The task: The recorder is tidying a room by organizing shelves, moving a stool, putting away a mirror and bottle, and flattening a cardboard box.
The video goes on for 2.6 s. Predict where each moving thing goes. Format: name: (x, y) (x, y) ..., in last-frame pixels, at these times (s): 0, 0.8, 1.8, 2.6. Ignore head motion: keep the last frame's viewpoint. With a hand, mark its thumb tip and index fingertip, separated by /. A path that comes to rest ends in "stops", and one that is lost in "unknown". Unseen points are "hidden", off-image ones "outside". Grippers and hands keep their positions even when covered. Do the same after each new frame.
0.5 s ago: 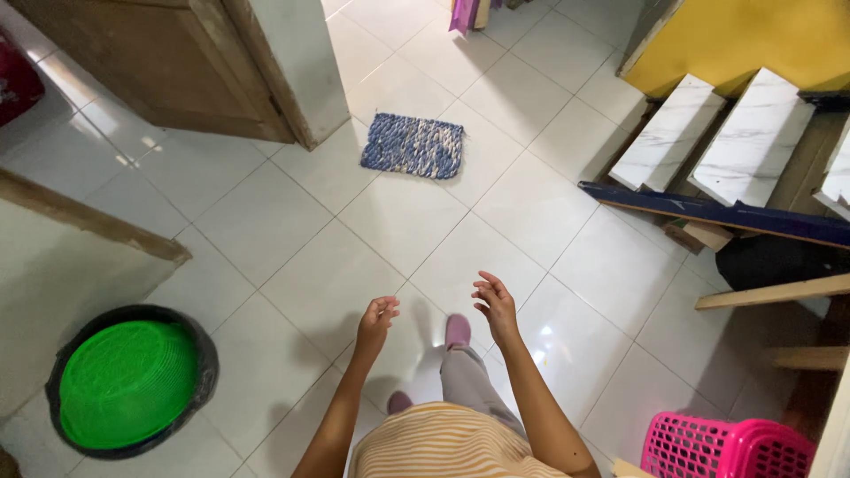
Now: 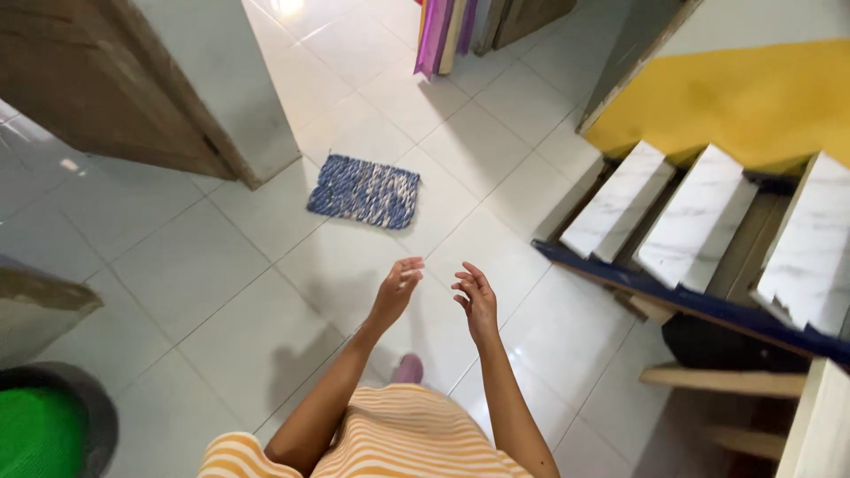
purple and cream striped curtain: (442, 36) (442, 36) (442, 36) outside
left hand: (416, 274)/(415, 262) (439, 58)/(436, 54) outside outside
right hand: (464, 281)/(464, 265) (491, 56)/(488, 47) outside outside

